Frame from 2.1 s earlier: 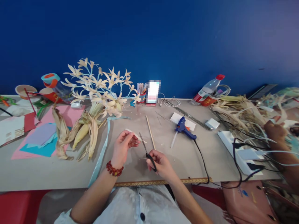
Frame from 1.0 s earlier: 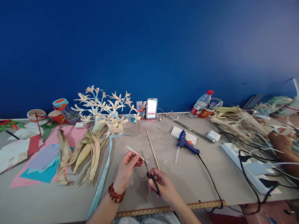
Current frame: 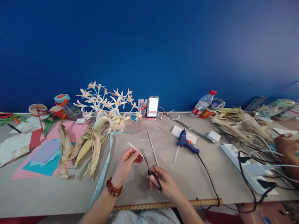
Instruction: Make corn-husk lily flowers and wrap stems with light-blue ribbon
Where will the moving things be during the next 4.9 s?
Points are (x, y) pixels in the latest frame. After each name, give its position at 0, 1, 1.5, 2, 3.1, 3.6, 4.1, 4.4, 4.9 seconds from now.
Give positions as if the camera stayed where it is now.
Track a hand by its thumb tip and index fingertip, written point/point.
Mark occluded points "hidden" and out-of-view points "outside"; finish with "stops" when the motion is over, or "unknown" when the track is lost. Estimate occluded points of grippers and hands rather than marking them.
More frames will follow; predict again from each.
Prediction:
black-handled scissors: (149, 170) (151, 169) (150, 171) (149, 172) (152, 156) (149, 170) (150, 169) (155, 157) (151, 153)
pale corn-husk petal piece: (135, 149) (138, 150) (140, 155) (141, 155) (143, 161) (142, 161) (142, 162) (145, 160) (144, 164)
left hand: (140, 151)/(141, 156) (142, 153)/(142, 158) (144, 158)/(143, 166) (143, 159)/(141, 167) (143, 158)/(142, 163) (142, 158)/(141, 163) (142, 157)/(141, 163) (142, 156)/(142, 161) (143, 164)/(141, 168)
right hand: (149, 174)/(153, 177) (150, 173)/(155, 177) (150, 177)/(154, 178) (147, 179)/(154, 180) (143, 167)/(150, 162) (147, 178)/(153, 178) (146, 175)/(154, 176) (146, 166)/(153, 161) (143, 165)/(151, 158)

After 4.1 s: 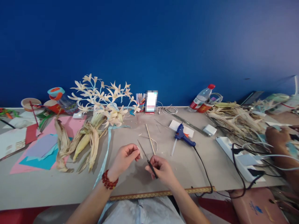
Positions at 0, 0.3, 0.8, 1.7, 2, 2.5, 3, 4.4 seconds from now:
black-handled scissors: (148, 161) (153, 150) (150, 146) (143, 161) (143, 161) (144, 161) (149, 150) (144, 163)
pale corn-husk petal piece: (141, 154) (143, 153) (142, 157) (139, 149) (139, 149) (137, 151) (140, 151) (136, 147)
left hand: (141, 150)/(139, 156) (141, 149)/(140, 154) (142, 157)/(139, 160) (139, 150)/(137, 153) (139, 150)/(137, 154) (139, 150)/(138, 154) (140, 151)/(139, 154) (137, 147)/(137, 150)
right hand: (144, 166)/(152, 167) (144, 158)/(151, 154) (141, 157)/(149, 151) (142, 166)/(146, 168) (141, 166)/(147, 168) (142, 166)/(148, 169) (140, 159)/(147, 155) (142, 170)/(147, 169)

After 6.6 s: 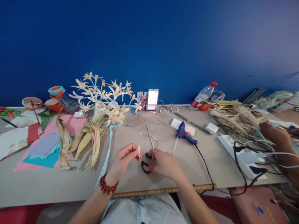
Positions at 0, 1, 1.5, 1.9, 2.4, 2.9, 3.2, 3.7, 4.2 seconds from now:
pale corn-husk petal piece: (139, 151) (141, 152) (148, 152) (143, 153) (144, 154) (144, 153) (146, 153) (143, 153) (142, 154)
left hand: (139, 150)/(140, 157) (139, 153)/(140, 156) (129, 149)/(131, 149) (141, 152)/(143, 154) (140, 152)/(141, 155) (140, 153)/(144, 154) (135, 151)/(138, 149) (141, 154)/(144, 156) (139, 153)/(140, 158)
right hand: (148, 166)/(148, 156) (143, 153)/(143, 153) (148, 151)/(148, 153) (146, 152)/(146, 155) (147, 151)/(146, 155) (147, 151)/(147, 155) (149, 151)/(149, 154) (146, 153)/(145, 155) (147, 153)/(146, 152)

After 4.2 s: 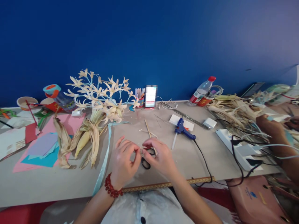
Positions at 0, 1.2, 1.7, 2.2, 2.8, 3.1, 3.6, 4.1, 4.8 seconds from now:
pale corn-husk petal piece: (142, 150) (140, 152) (140, 148) (142, 151) (144, 153) (147, 151) (141, 152) (138, 124) hidden
left hand: (138, 150)/(140, 154) (136, 150)/(137, 155) (138, 149)/(141, 150) (134, 145)/(138, 154) (141, 154)/(141, 159) (136, 151)/(137, 156) (138, 151)/(138, 153) (130, 139)/(132, 140) (132, 140)/(134, 141)
right hand: (146, 149)/(145, 148) (150, 145)/(148, 147) (143, 149)/(142, 152) (148, 151)/(143, 150) (147, 152)/(146, 149) (150, 149)/(152, 147) (143, 154)/(144, 153) (138, 125)/(138, 125) (155, 135)/(155, 134)

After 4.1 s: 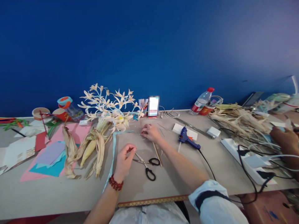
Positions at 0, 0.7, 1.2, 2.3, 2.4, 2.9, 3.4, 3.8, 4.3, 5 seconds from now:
black-handled scissors: (145, 164) (145, 164) (145, 164) (145, 164) (145, 164) (145, 164) (145, 164) (145, 164) (150, 164) (151, 165)
thin curved corn-husk strip: (162, 152) (162, 152) (157, 150) (157, 148) (159, 147) (154, 157) (152, 157) (148, 155) (140, 150) (141, 149)
left hand: (135, 148)/(136, 149) (137, 149)/(138, 150) (141, 151)/(142, 155) (143, 154)/(143, 159) (143, 154)/(144, 159) (153, 159)/(152, 163) (150, 160)/(152, 167) (146, 160)/(145, 162) (139, 156)/(138, 158) (141, 155)/(140, 158)
right hand: (142, 134)/(142, 133) (158, 144)/(158, 143) (156, 141)/(155, 141) (158, 145)/(157, 142) (158, 145)/(157, 142) (156, 152)/(156, 149) (152, 158)/(155, 161) (149, 155)/(151, 160) (154, 170)/(154, 167) (148, 175)/(153, 176)

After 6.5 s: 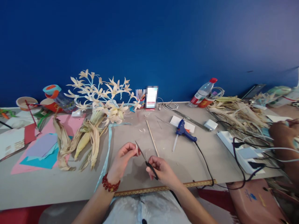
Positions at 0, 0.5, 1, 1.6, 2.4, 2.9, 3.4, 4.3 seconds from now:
black-handled scissors: (147, 162) (146, 163) (147, 164) (154, 147) (155, 149) (150, 162) (148, 165) (148, 166)
thin curved corn-husk strip: (136, 148) (137, 147) (136, 149) (144, 156) (143, 153) (139, 149) (137, 147) (136, 147)
left hand: (137, 149)/(136, 152) (138, 149)/(136, 152) (137, 150)/(136, 152) (145, 155)/(143, 157) (143, 154)/(144, 157) (140, 150)/(140, 153) (137, 147)/(138, 150) (137, 147)/(138, 150)
right hand: (145, 167)/(151, 168) (143, 169)/(149, 170) (144, 169)/(151, 170) (145, 158)/(152, 151) (146, 157)/(153, 153) (152, 171)/(153, 167) (149, 175)/(152, 169) (147, 172)/(152, 170)

